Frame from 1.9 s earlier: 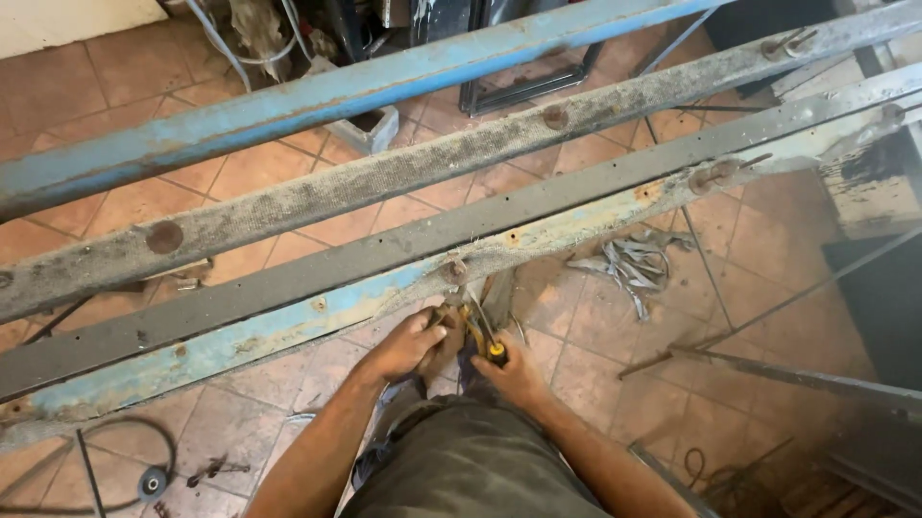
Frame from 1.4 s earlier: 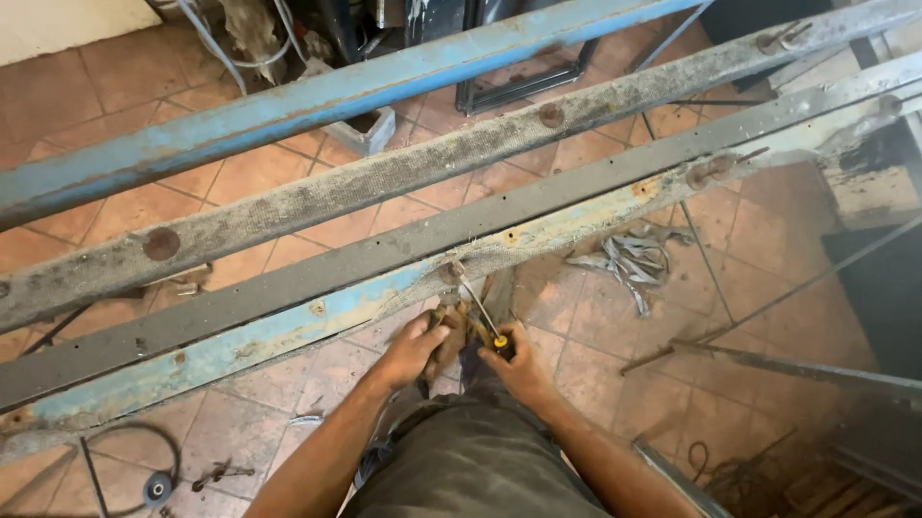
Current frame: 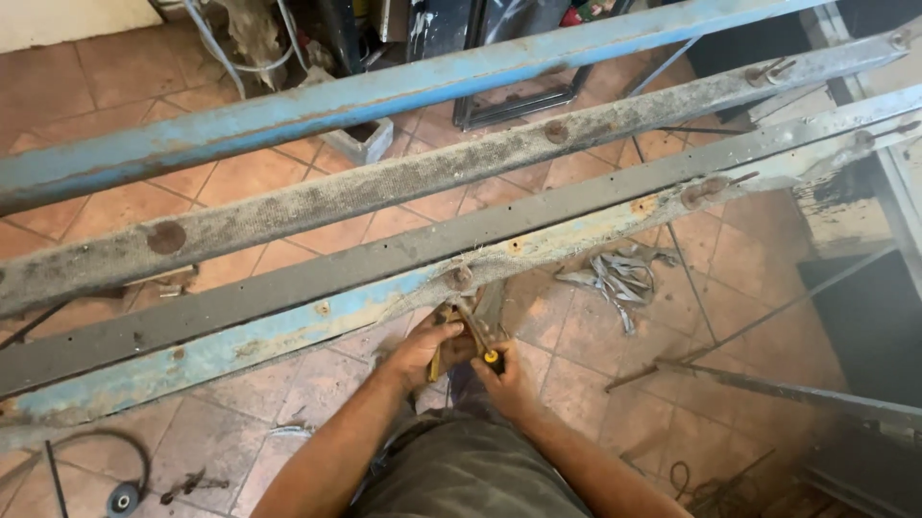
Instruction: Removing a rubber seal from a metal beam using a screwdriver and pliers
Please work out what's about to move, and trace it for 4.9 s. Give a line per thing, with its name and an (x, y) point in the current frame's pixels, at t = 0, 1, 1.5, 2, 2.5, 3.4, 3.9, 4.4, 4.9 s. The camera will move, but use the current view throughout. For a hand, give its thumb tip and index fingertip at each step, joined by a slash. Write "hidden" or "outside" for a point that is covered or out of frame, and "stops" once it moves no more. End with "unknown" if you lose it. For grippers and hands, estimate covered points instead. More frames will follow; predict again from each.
yellow and black screwdriver: (481, 341) (471, 373) (461, 354) (536, 235) (509, 221) (452, 193) (482, 342) (440, 237) (544, 281)
left hand: (466, 328)/(469, 310) (463, 316)/(479, 330) (458, 314)/(473, 331) (467, 318)/(477, 322) (469, 305)/(478, 306) (462, 318)/(475, 327) stops
right hand: (470, 362)/(489, 352) (472, 390)/(456, 390) (446, 367)/(442, 383) (554, 181)/(576, 180) (274, 260)/(285, 243) (426, 139)/(408, 145) (492, 421)/(473, 410) (399, 198)/(385, 171) (545, 348)/(557, 292)

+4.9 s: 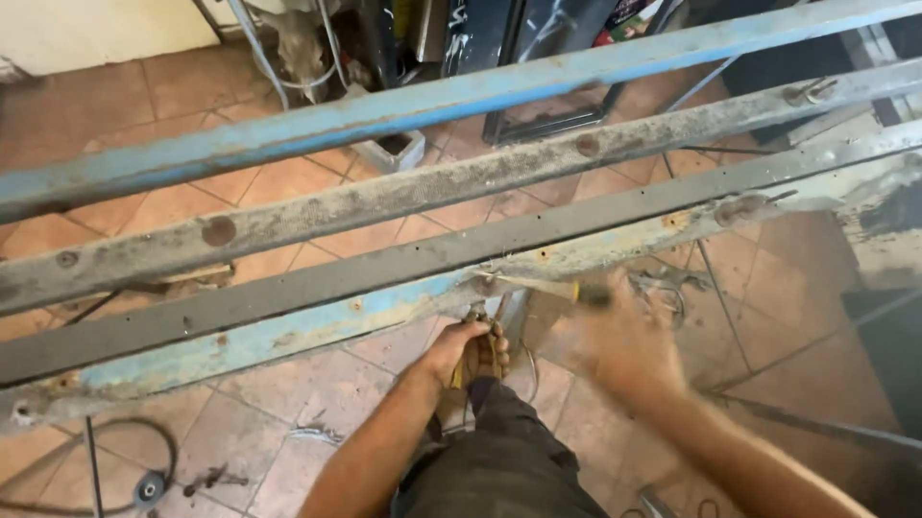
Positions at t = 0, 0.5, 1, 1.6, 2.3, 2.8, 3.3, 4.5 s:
yellow and black screwdriver: (571, 291) (465, 309) hidden hidden hidden hidden hidden (508, 307)
yellow-handled pliers: (475, 345) (484, 325) (474, 343) (473, 346) (474, 344) (466, 373) (418, 272) hidden
left hand: (488, 325)/(501, 330) (486, 322)/(493, 324) (488, 327)/(500, 333) (483, 326)/(498, 333) (483, 328)/(501, 332) (475, 391)/(473, 382) (456, 318)/(446, 288) (500, 320)/(497, 316)
right hand: (571, 358)/(584, 302) (366, 396)/(398, 359) (497, 226)/(509, 219) (473, 276)/(503, 277) (494, 281)/(495, 275) (533, 331)/(530, 339) (525, 374)/(518, 372) (589, 343)/(578, 330)

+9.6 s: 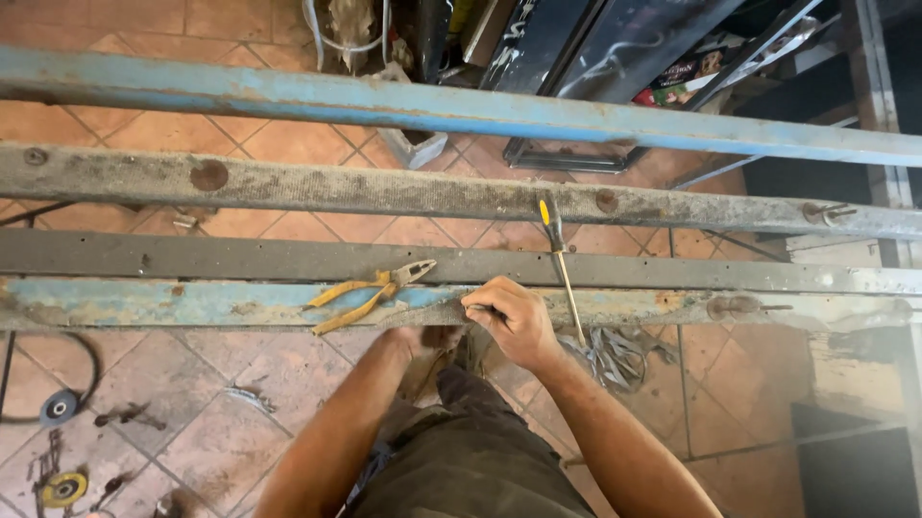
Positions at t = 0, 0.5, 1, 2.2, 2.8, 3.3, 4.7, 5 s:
left hand: (439, 295)/(453, 297) (436, 293)/(457, 305) (456, 321)/(448, 331) (446, 305)/(466, 309) (451, 304)/(459, 315) (444, 295)/(457, 304) (447, 299)/(455, 301) (452, 297)/(463, 297)

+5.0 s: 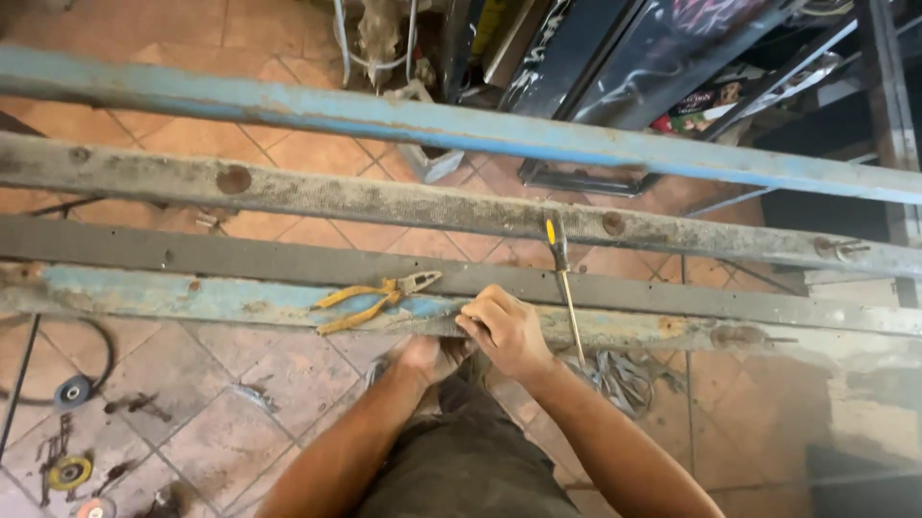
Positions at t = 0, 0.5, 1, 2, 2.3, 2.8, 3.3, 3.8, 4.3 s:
rusty eye bolt: (475, 321) (475, 324) (474, 318) (475, 319) (471, 321) (478, 321) (490, 313) (494, 315) (510, 378)
large rusty washer: hidden hidden hidden hidden (462, 326) (465, 325) (481, 320) hidden hidden
left hand: (458, 311)/(469, 310) (480, 309)/(488, 321) (468, 334)/(456, 344) (457, 347)/(448, 344) (441, 321)/(442, 326) (450, 318)/(455, 315) (482, 329)/(468, 321) (495, 312)/(483, 300) (507, 378)/(507, 347)
right hand: (459, 317)/(466, 317) (462, 317)/(472, 324) (459, 317)/(474, 322) (465, 327)/(471, 315) (456, 337)/(472, 316) (479, 326)/(477, 314) (481, 305)/(489, 304) (483, 322)/(490, 314) (491, 386)/(498, 375)

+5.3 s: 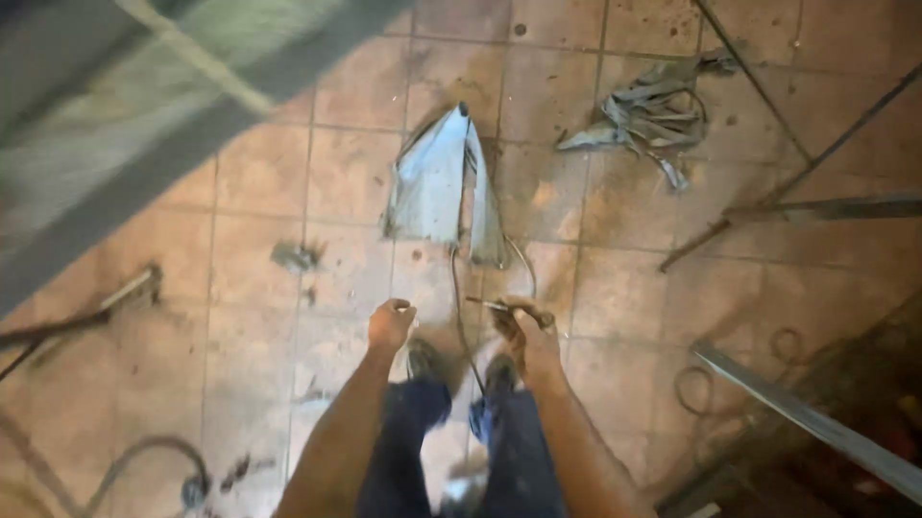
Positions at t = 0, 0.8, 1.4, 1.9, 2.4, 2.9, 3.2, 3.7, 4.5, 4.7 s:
rusty eye bolt: (509, 308) (493, 278) (494, 264) (511, 261) outside hidden outside outside outside outside
small rusty nut: hidden hidden hidden (461, 233) (478, 378) hidden outside (148, 467) outside outside
left hand: (411, 305)/(405, 300) (420, 266)/(415, 261) (443, 288)/(445, 281) (472, 240)/(470, 232) (460, 383)/(455, 374) unknown
right hand: (514, 308)/(508, 300) (490, 274)/(486, 274) (508, 266)/(498, 262) (527, 266)/(519, 261) outside unknown

